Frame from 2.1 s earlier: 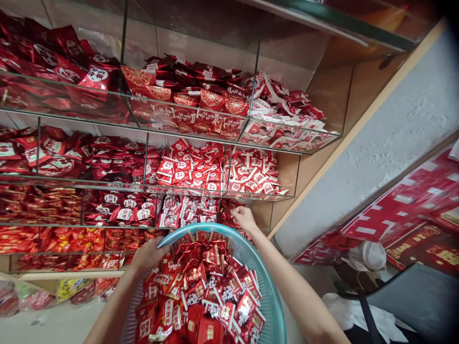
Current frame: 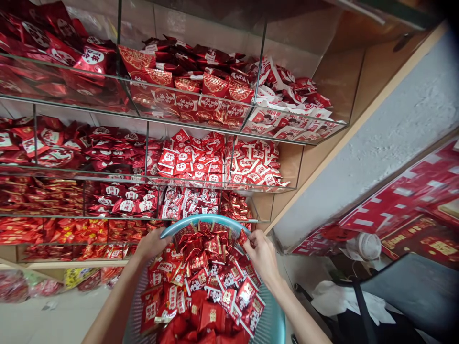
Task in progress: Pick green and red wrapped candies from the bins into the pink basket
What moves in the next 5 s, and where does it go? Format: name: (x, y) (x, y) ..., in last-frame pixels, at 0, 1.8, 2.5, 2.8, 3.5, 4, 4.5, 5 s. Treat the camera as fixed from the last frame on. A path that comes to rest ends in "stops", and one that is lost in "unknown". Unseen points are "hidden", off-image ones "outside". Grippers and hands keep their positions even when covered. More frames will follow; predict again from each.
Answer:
light blue plastic basket of candies: (204, 290) (207, 277) (206, 280) (205, 282) (205, 284) (206, 282) stops
red and gold wrapped candy: hidden hidden (238, 201) (242, 204) (231, 208) (211, 224) hidden hidden

